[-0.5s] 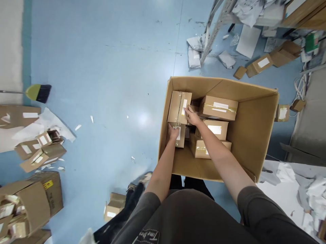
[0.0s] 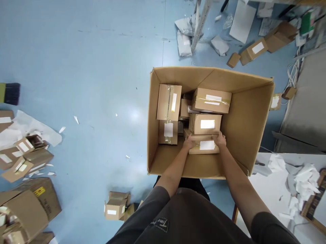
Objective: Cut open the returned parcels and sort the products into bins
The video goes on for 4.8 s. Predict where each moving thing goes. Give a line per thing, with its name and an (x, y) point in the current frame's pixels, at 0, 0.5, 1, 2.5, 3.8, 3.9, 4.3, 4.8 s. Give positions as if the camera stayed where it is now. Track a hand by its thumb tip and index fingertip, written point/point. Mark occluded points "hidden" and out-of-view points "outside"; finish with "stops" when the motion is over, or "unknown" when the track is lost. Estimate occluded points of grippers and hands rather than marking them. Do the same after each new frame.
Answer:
large parcel with yellow tape and white label: (205, 144) (203, 145) (196, 154) (169, 150) (169, 105) (168, 106) (168, 100) (168, 100)
medium taped parcel with white label: (206, 123) (206, 123) (206, 123) (206, 123) (206, 123) (206, 123) (206, 123) (200, 132)
left hand: (196, 143)/(190, 134) (193, 142)/(187, 134) (178, 152)/(170, 144) unknown
right hand: (212, 135)/(219, 131) (213, 138)/(221, 136) (209, 144)/(222, 136) (155, 135)/(153, 116) (199, 113)/(205, 97) (204, 116)/(210, 101) (224, 128)/(232, 117) (208, 132)/(214, 125)

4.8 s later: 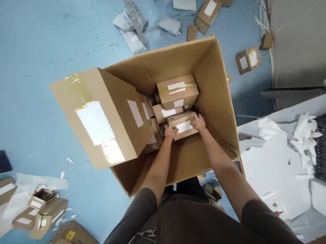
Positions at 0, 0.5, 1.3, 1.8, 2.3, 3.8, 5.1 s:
medium taped parcel with white label: (183, 125) (182, 128) (190, 148) outside outside (293, 186) (301, 180)
left hand: (178, 130)/(170, 121) (177, 132)/(170, 123) (172, 159)/(159, 135) outside outside (306, 185)/(305, 169) (299, 180)/(311, 167)
right hand: (190, 123)/(194, 112) (190, 126)/(192, 116) (209, 156)/(229, 140) outside outside (307, 208)/(313, 205) (306, 201)/(311, 194)

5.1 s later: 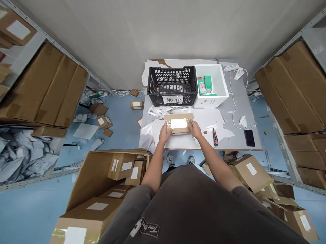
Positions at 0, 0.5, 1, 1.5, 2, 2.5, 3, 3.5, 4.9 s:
left hand: (171, 130)/(166, 122) (171, 133)/(168, 125) (170, 127)/(163, 120) (173, 138)/(168, 128) (172, 128)/(165, 119) (172, 132)/(168, 124) (170, 132)/(166, 125) (174, 139)/(165, 131) (167, 122)/(163, 116)
right hand: (189, 126)/(189, 120) (189, 133)/(190, 125) (190, 127)/(191, 118) (189, 137)/(190, 128) (189, 128)/(189, 120) (188, 135)/(187, 126) (186, 138)/(187, 129) (188, 138)/(187, 127) (181, 119)/(181, 113)

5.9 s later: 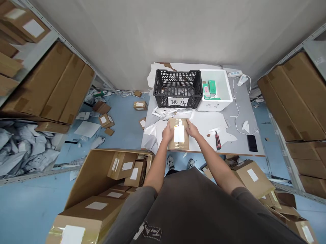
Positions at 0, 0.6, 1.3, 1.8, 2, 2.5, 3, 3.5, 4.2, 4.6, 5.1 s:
medium taped parcel with white label: (178, 134) (179, 130) (178, 119) (178, 121) (178, 131) (179, 130) (178, 130) (180, 128) (179, 128) (182, 132) (180, 132)
red and black utility knife: (218, 140) (218, 140) (218, 140) (218, 140) (218, 140) (218, 140) (218, 140) (220, 139) (219, 134) (199, 123) (179, 125)
left hand: (174, 129)/(169, 120) (175, 145)/(173, 132) (176, 129)/(172, 120) (173, 131)/(172, 122) (174, 128)/(170, 121) (175, 134)/(172, 127) (176, 137)/(173, 128) (179, 139)/(175, 130) (181, 139)/(175, 130) (183, 138)/(179, 131) (179, 135)/(174, 122)
right hand: (187, 127)/(186, 120) (185, 146)/(184, 134) (186, 124)/(185, 116) (185, 130)/(185, 123) (186, 127)/(186, 121) (183, 131)/(184, 124) (197, 131)/(200, 122) (222, 139)/(224, 135) (217, 139)/(219, 136) (198, 127)/(199, 123) (179, 127)/(180, 121)

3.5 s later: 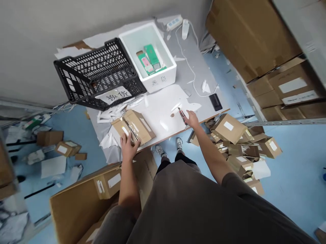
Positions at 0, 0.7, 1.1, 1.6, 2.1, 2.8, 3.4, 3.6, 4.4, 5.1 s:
medium taped parcel with white label: (134, 129) (133, 129) (136, 132) (136, 133) (135, 133) (139, 131) (136, 132) (136, 132) (134, 136) (134, 138)
red and black utility knife: (183, 117) (179, 112) (146, 115) (128, 127) (129, 129) (148, 145) (157, 144) (157, 140) (157, 132) (161, 140)
left hand: (138, 141)/(130, 133) (140, 140)/(130, 133) (141, 139)/(133, 133) (136, 137)/(124, 125) (135, 137)/(124, 125) (134, 137)/(122, 125) (134, 144)/(138, 134) (135, 143)/(142, 136) (143, 147)/(142, 135) (146, 147)/(140, 134)
right hand: (185, 116)/(186, 110) (180, 118)/(182, 113) (147, 120)/(149, 114) (130, 129)/(128, 121) (131, 135)/(131, 125) (153, 151)/(149, 142) (161, 148)/(156, 139) (159, 143)/(157, 134) (160, 133)/(156, 130) (162, 142)/(160, 140)

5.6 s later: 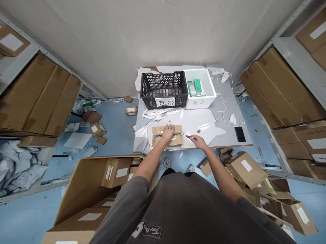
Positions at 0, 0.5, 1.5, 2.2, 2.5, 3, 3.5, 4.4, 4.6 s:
medium taped parcel with white label: (167, 136) (167, 136) (168, 136) (167, 133) (167, 133) (161, 131) (162, 132) stops
red and black utility knife: (191, 138) (187, 134) (189, 139) (177, 120) (182, 134) (177, 122) (182, 134) (180, 133) (181, 135)
left hand: (172, 134)/(174, 126) (172, 133)/(173, 128) (166, 136)/(166, 126) (164, 143)/(158, 138) (162, 142)/(169, 138) (167, 144)/(169, 134) (172, 143)/(170, 133) stops
right hand: (191, 138)/(189, 138) (189, 135)/(187, 133) (184, 140)/(187, 139) (173, 124)/(178, 123) (176, 138)/(181, 136) (174, 128)/(177, 125) (180, 136)/(183, 134) (180, 136)/(183, 136) (179, 137)/(183, 137)

